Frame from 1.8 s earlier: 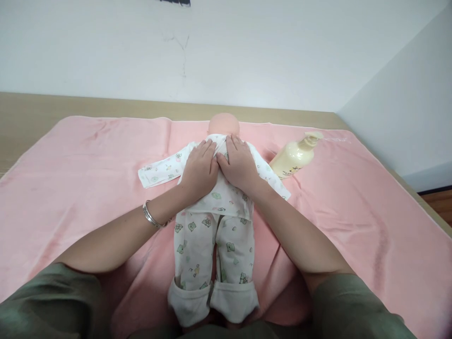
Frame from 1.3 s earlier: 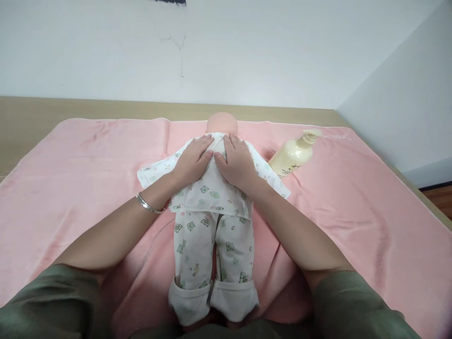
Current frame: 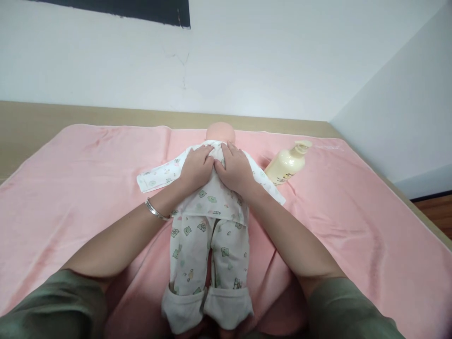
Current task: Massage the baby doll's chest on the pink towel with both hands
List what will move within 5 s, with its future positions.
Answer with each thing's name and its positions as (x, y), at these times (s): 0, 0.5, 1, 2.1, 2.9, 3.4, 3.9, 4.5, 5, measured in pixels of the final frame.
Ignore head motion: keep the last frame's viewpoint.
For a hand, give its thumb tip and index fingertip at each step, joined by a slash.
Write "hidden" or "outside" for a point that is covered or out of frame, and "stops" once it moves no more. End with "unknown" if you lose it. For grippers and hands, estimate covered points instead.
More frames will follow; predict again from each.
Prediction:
left hand: (210, 156)/(215, 148) (215, 165)/(217, 152) (214, 163)/(215, 150) (216, 171)/(220, 156) (211, 160)/(210, 149) (210, 158)/(209, 147) (210, 158)/(207, 147) (208, 156)/(210, 148) (213, 166)/(216, 160)
right hand: (215, 159)/(221, 143) (217, 160)/(218, 148) (219, 159)/(228, 144) (222, 156)/(228, 147) (220, 164)/(224, 159) (218, 161)/(223, 148) (219, 163)/(224, 147) (215, 166)/(219, 149) (219, 160)/(226, 145)

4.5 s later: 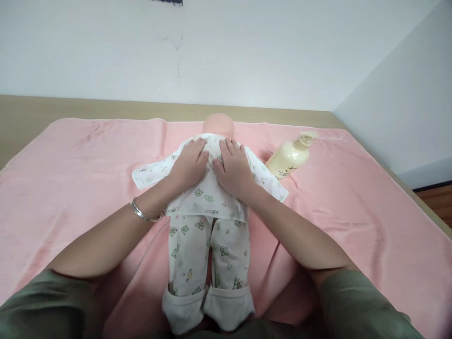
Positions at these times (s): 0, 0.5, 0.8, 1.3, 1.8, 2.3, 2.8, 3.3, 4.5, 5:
left hand: (206, 150)/(208, 141) (211, 160)/(214, 154) (208, 152)/(213, 157) (210, 154)/(210, 144) (216, 161)/(212, 147) (213, 158)/(207, 143) (205, 154)/(207, 141) (210, 158)/(208, 141) (209, 157)/(212, 142) (208, 154)/(210, 148)
right hand: (214, 160)/(218, 141) (218, 154)/(225, 137) (216, 160)/(215, 153) (216, 159)/(220, 149) (222, 151)/(224, 143) (219, 157)/(221, 142) (217, 160)/(218, 145) (217, 161)/(219, 148) (217, 163)/(222, 145) (216, 160)/(226, 140)

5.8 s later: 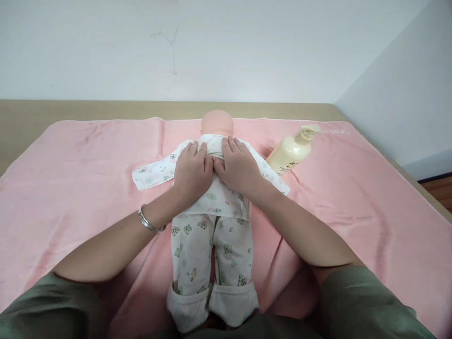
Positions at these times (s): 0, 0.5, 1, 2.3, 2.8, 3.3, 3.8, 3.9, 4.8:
left hand: (207, 155)/(206, 143) (208, 155)/(200, 142) (210, 153)/(206, 139) (208, 154)/(207, 144) (208, 155)/(205, 143) (210, 156)/(196, 130) (207, 155)/(201, 136) (206, 156)/(202, 137) (203, 154)/(205, 140)
right hand: (215, 157)/(223, 137) (215, 155)/(225, 136) (218, 154)/(228, 142) (214, 153)/(226, 136) (216, 153)/(227, 136) (218, 153)/(215, 132) (221, 149)/(215, 131) (225, 143)/(221, 120) (207, 161)/(202, 140)

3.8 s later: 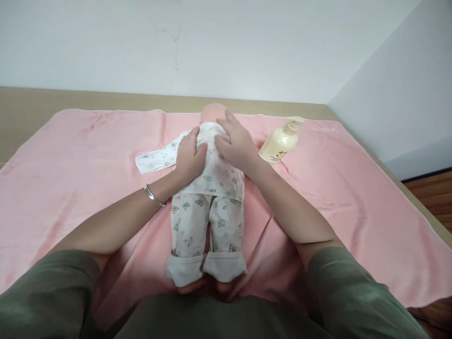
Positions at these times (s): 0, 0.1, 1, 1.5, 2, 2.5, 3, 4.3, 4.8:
left hand: (206, 143)/(201, 126) (205, 143)/(202, 127) (203, 142)/(204, 130) (202, 142)/(204, 130) (211, 112)/(214, 105) (263, 91)/(283, 102) (260, 102)/(272, 106) (219, 47)/(267, 59) (177, 31)/(262, 22)
right hand: (219, 136)/(214, 121) (222, 131)/(220, 110) (206, 148)/(202, 129) (205, 155)/(204, 135) (284, 117)/(278, 80) (264, 103)/(268, 101) (267, 112)/(263, 125) (223, 82)/(232, 63) (181, 70)/(190, 16)

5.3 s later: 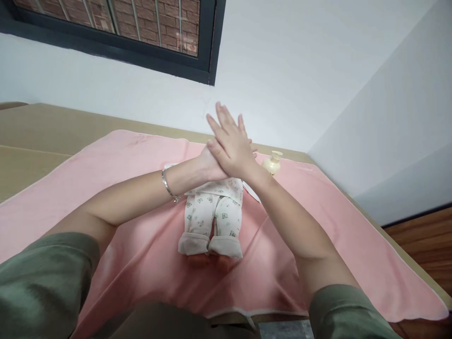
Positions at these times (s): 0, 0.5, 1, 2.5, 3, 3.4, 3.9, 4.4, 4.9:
left hand: (230, 114)/(253, 128) (215, 132)/(223, 130) (214, 160)/(218, 155) (213, 163)/(215, 158) (213, 162)/(217, 158) (212, 162)/(215, 157) (217, 159)/(218, 155) (220, 164)/(222, 158) (222, 165)/(222, 160)
right hand: (203, 141)/(203, 115) (195, 182)/(187, 156) (214, 172)/(205, 161) (224, 163)/(230, 155) (224, 163)/(228, 154) (219, 167)/(217, 158) (224, 163)/(229, 156) stops

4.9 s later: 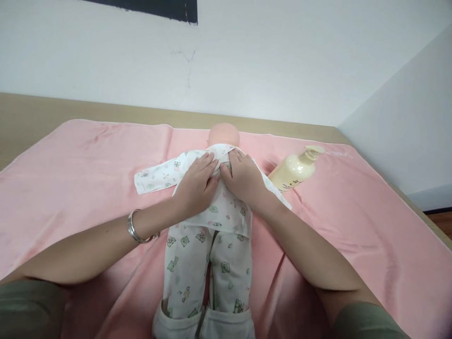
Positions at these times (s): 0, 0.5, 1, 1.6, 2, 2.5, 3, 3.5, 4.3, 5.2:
left hand: (217, 173)/(218, 160) (216, 173)/(218, 160) (214, 164)/(211, 151) (214, 172)/(216, 157) (215, 171)/(215, 158) (213, 166)/(211, 154) (213, 164)/(218, 156) (215, 170)/(217, 157) (214, 168)/(217, 153) (212, 175)/(214, 156)
right hand: (223, 163)/(228, 152) (224, 161)/(231, 150) (220, 166)/(224, 148) (220, 167)/(226, 152) (222, 166)/(223, 158) (218, 171)/(219, 160) (219, 171)/(220, 162) (222, 166)/(222, 160) (220, 170)/(220, 153) (220, 169)/(220, 151)

